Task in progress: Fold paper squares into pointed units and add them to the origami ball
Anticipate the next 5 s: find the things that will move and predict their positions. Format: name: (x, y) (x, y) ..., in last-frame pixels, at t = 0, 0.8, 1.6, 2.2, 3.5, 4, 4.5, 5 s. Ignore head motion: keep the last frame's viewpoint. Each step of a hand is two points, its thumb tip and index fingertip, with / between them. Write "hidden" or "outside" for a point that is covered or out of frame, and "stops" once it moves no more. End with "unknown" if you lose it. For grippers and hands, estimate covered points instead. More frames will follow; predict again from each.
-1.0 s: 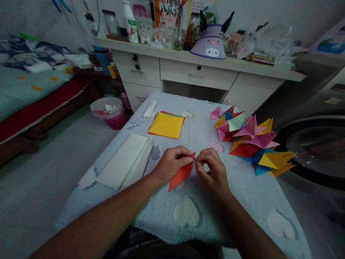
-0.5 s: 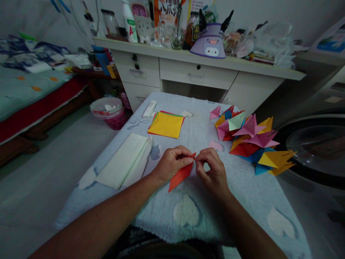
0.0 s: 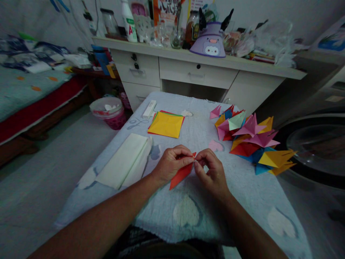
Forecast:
red folded paper unit: (182, 173) (183, 173) (183, 173) (183, 172) (185, 172) (187, 167) stops
left hand: (194, 159)/(193, 160) (194, 160)/(193, 160) (195, 161)/(193, 161) (194, 159)/(192, 160) (194, 162)/(192, 156) (193, 161)/(192, 158) (192, 164)/(191, 144) (192, 165)/(188, 146)
right hand: (196, 163)/(196, 163) (196, 162)/(197, 164) (197, 163)/(197, 166) (196, 162)/(196, 164) (197, 157)/(197, 160) (200, 156)/(203, 150) (194, 160)/(197, 151) (195, 161)/(196, 159)

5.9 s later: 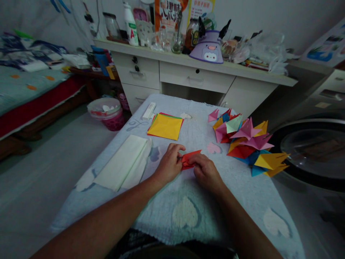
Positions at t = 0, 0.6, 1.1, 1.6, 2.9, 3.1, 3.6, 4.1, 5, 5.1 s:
red folded paper unit: (189, 160) (186, 164) (226, 164) (249, 171) (254, 165) (255, 169) stops
left hand: (179, 161)/(186, 152) (180, 161)/(185, 146) (180, 157)/(182, 142) (182, 157)/(182, 143) (180, 158)/(183, 146) (180, 159)/(184, 147) (181, 158)/(184, 147) (180, 158)/(185, 159) (162, 143)/(166, 140) (164, 139)/(167, 132)
right hand: (197, 169)/(188, 166) (195, 163)/(185, 158) (227, 158)/(227, 158) (251, 168)/(250, 169) (233, 176)/(231, 171) (235, 180)/(234, 177) (231, 183)/(231, 176) (189, 156)/(188, 152) (184, 153)/(184, 145) (184, 153)/(184, 146)

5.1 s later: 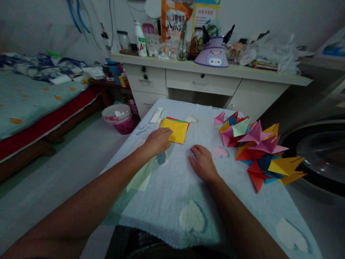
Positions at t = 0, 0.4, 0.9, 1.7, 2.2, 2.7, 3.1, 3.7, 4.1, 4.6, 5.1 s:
yellow paper square: (174, 130) (173, 128) (174, 126) (173, 124) (197, 145) (207, 158) (203, 168) (203, 167) (203, 167) (202, 170) (200, 171)
yellow paper square: hidden hidden hidden (176, 135) (176, 135) (173, 128) (173, 126) (172, 123) (174, 128) (174, 129) (171, 130)
left hand: (171, 143)/(174, 135) (181, 143)/(178, 137) (175, 134)/(174, 138) (171, 127)/(171, 126) (183, 138)/(187, 141) (179, 144)/(181, 134) (175, 136)/(176, 136) (170, 129)/(171, 135) (175, 140)/(176, 134) (174, 140)/(176, 136) (149, 159)/(145, 149)
right hand: (190, 156)/(190, 149) (191, 157)/(190, 149) (190, 157)/(190, 149) (191, 156)/(191, 147) (208, 150)/(203, 147) (220, 153)/(218, 143) (216, 160)/(215, 150) stops

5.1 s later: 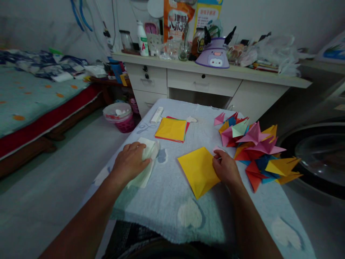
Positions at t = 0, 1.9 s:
left hand: (149, 158)/(145, 148) (125, 151)/(123, 136)

